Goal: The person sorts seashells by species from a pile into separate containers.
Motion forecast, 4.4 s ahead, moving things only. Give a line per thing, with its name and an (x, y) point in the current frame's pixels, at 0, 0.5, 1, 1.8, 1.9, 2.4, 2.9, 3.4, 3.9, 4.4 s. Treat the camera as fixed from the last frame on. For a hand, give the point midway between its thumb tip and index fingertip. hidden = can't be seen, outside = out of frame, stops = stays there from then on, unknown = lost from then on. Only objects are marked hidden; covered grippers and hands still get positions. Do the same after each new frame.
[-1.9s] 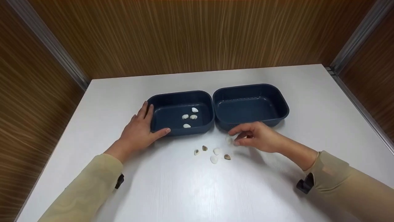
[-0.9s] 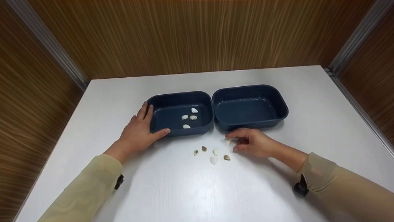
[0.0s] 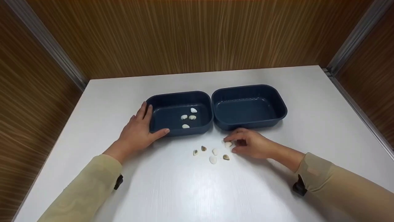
white seashell: (228, 144) (228, 145) (229, 146) (229, 147) (229, 148) (229, 148) (229, 148) (229, 147) (223, 137) (206, 114)
right hand: (232, 145) (232, 145) (233, 146) (233, 147) (234, 147) (234, 147) (234, 147) (234, 147) (227, 138) (211, 114)

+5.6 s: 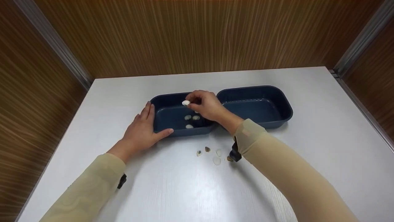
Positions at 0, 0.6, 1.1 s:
white seashell: (186, 102) (186, 101) (174, 113)

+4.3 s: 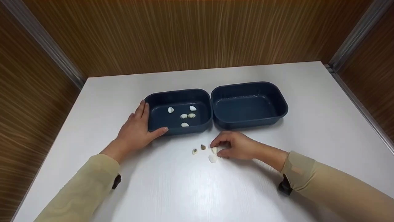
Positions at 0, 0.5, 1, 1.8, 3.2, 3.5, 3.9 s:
white seashell: (214, 150) (215, 150) (215, 151) (216, 149) (215, 149) (213, 146) (201, 131)
right hand: (218, 150) (218, 150) (220, 151) (218, 150) (218, 150) (216, 146) (205, 132)

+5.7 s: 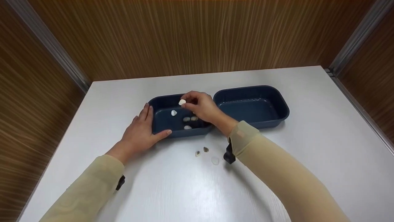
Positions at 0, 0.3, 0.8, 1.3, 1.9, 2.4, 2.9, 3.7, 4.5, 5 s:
white seashell: (182, 102) (184, 107) (179, 111) stops
right hand: (185, 101) (187, 99) (189, 105) (203, 131) (219, 156) (219, 159) stops

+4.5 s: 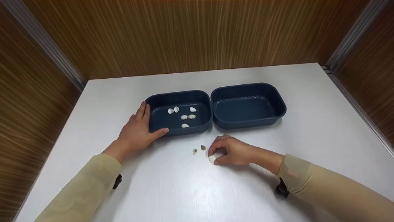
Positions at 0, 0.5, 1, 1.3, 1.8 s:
larger white seashell: (212, 159) (212, 157) (212, 157) (212, 156) (206, 138)
right hand: (216, 159) (216, 157) (215, 157) (216, 156) (208, 138)

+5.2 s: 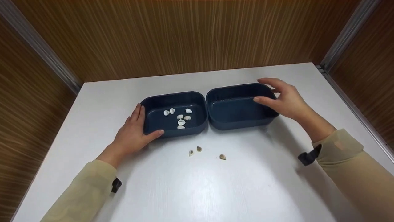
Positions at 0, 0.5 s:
right hand: (259, 89) (269, 98)

